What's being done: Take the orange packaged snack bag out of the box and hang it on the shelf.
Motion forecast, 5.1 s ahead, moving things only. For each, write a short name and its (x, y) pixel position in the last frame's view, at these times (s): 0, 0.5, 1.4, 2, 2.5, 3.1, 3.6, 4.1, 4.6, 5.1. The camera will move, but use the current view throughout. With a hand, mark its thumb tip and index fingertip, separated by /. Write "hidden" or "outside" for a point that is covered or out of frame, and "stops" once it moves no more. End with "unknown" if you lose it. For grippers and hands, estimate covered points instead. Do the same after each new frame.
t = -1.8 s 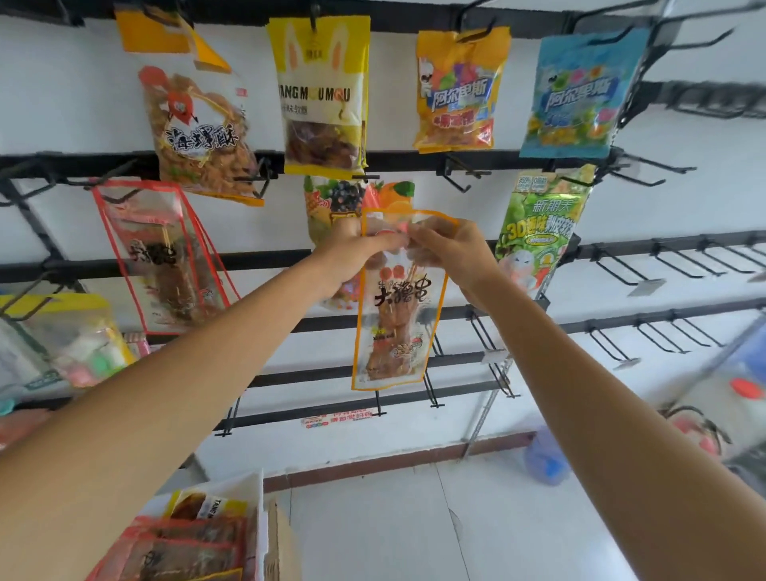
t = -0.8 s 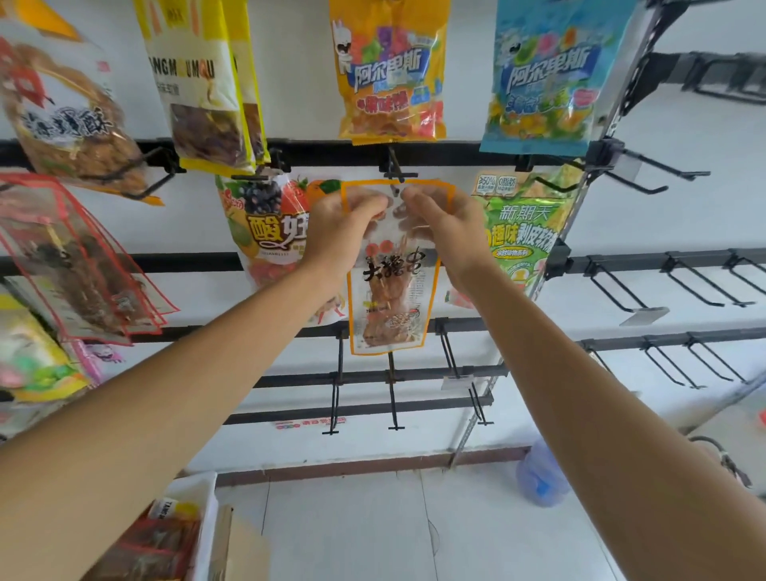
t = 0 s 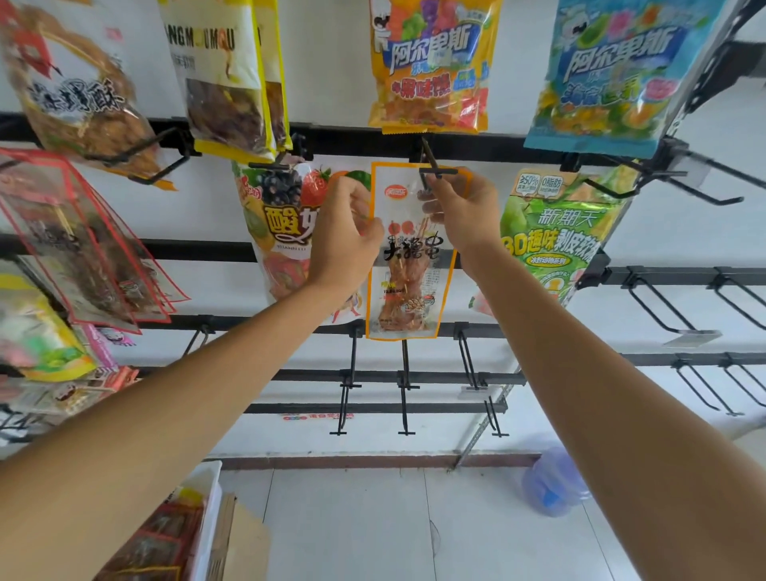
orange-edged clear snack bag: hidden hidden hidden hidden hidden (100, 579) (100, 579) outside (21, 535) outside
left hand: (376, 221)/(370, 201) (403, 259)/(412, 248) (290, 379)/(310, 336) outside outside outside outside outside/(17, 572) outside outside
right hand: (433, 179)/(426, 184) (431, 201)/(438, 198) (324, 377)/(336, 335) outside outside outside/(19, 501) (51, 558)/(61, 543) (84, 571)/(85, 573) (45, 513)/(47, 515) outside

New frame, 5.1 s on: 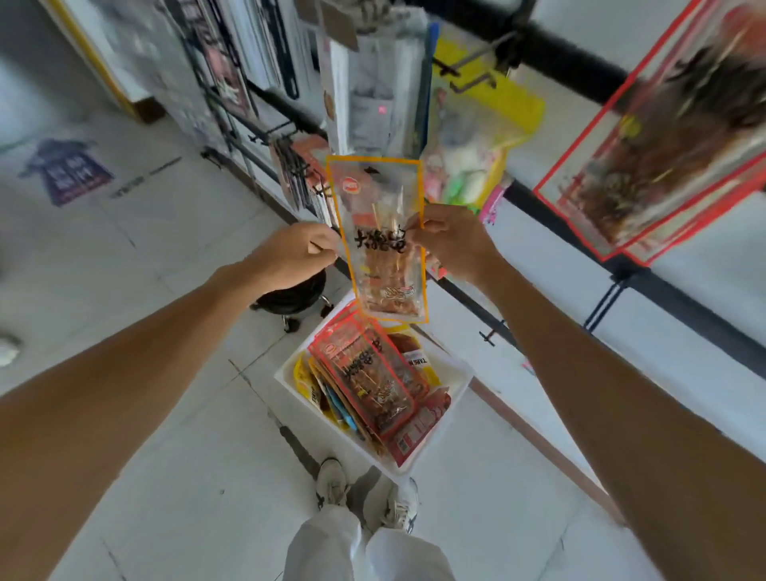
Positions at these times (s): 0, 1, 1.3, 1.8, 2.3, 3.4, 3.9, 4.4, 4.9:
orange-edged clear snack bag: (382, 242) (419, 85) (430, 92) (586, 141) outside hidden outside outside outside
left hand: (334, 254)/(342, 249) (387, 63)/(390, 58) (393, 59)/(400, 49) (505, 137)/(509, 121) (757, 309)/outside unknown
right hand: (413, 238)/(410, 238) (473, 58)/(499, 52) (515, 23)/outside outside unknown

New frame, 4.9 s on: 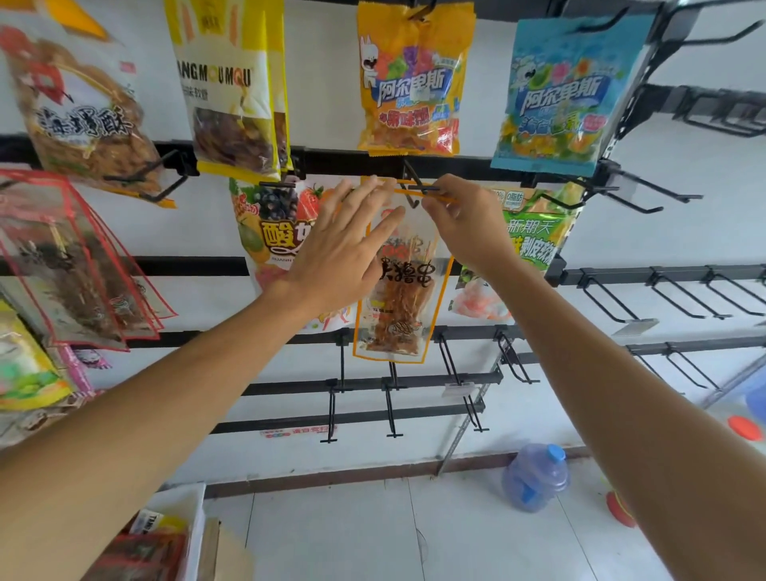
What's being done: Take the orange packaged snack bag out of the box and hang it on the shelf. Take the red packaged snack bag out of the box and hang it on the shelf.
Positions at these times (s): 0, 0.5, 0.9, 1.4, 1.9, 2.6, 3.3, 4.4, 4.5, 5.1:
orange-edged clear snack bag: (403, 276) (399, 252) stops
red-edged clear snack bag: (134, 561) (134, 561) (134, 561) (134, 561) (134, 561) (134, 561) (134, 561) outside outside (32, 488)
left hand: (374, 249)/(396, 210) (379, 255)/(402, 212) (382, 275)/(410, 229) (338, 362)/(341, 315) outside outside outside outside outside outside
right hand: (427, 196)/(427, 201) (427, 188)/(429, 177) (442, 224)/(451, 178) (380, 359)/(374, 331) (42, 577)/(43, 513) outside outside (33, 558)/(30, 559) (24, 551)/(20, 555) outside

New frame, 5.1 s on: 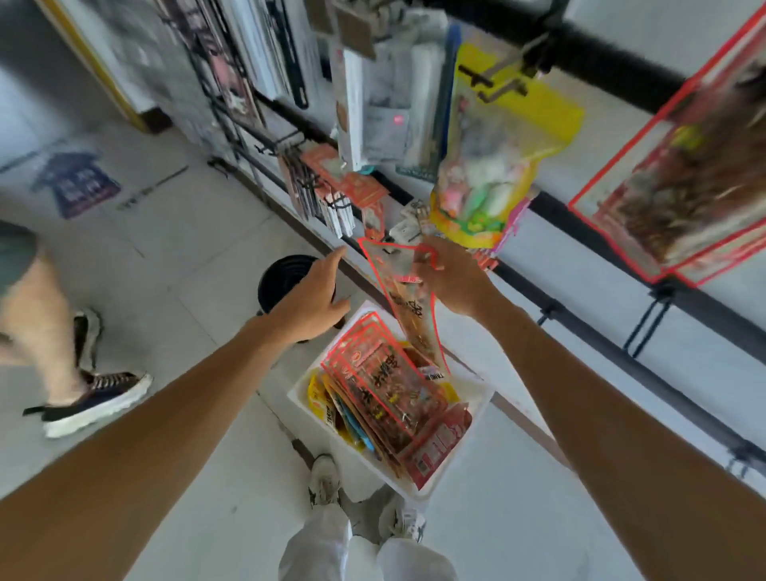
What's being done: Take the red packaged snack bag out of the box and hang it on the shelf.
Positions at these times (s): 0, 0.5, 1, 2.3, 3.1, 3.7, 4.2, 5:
red-edged clear snack bag: (406, 300) (437, 198) (530, 75) hidden hidden outside outside outside
left hand: (350, 298)/(346, 245) (400, 196)/(389, 145) outside unknown
right hand: (412, 267)/(411, 262) (489, 103)/(487, 100) unknown

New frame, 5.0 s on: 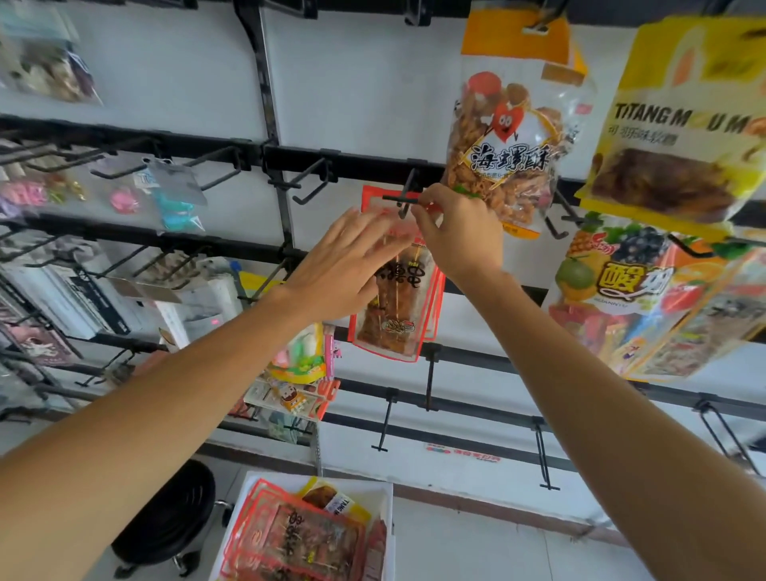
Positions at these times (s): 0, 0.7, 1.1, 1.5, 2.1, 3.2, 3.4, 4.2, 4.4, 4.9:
red-edged clear snack bag: (299, 539) (299, 539) (299, 539) (299, 539) (299, 539) (299, 539) (297, 539) (286, 528) (282, 504) (252, 474)
left hand: (367, 274)/(407, 232) (380, 293)/(408, 237) (352, 334)/(373, 292) (294, 434)/(296, 395) (212, 574)/(210, 526) (235, 555)/(234, 536) (232, 561)/(231, 536) (225, 564)/(224, 538) (220, 557)/(217, 530) (228, 507)/(225, 483)
right hand: (418, 204)/(419, 201) (436, 276)/(437, 237) (395, 318)/(401, 306) (327, 428)/(325, 387) (248, 562)/(254, 520) (274, 535)/(272, 503) (278, 532)/(276, 497) (285, 498)/(283, 498) (278, 481)/(270, 479) (261, 443)/(257, 444)

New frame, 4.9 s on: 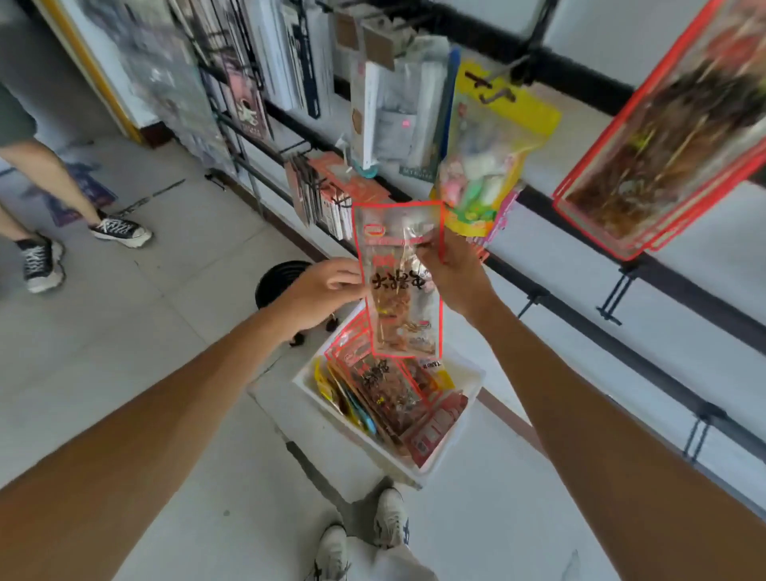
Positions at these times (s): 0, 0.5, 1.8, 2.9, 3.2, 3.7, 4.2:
red-edged clear snack bag: (401, 281) (478, 243) hidden outside outside outside outside
left hand: (370, 299)/(370, 281) (423, 227)/(424, 218) outside outside outside outside outside
right hand: (417, 260)/(416, 256) (516, 200)/(517, 199) unknown

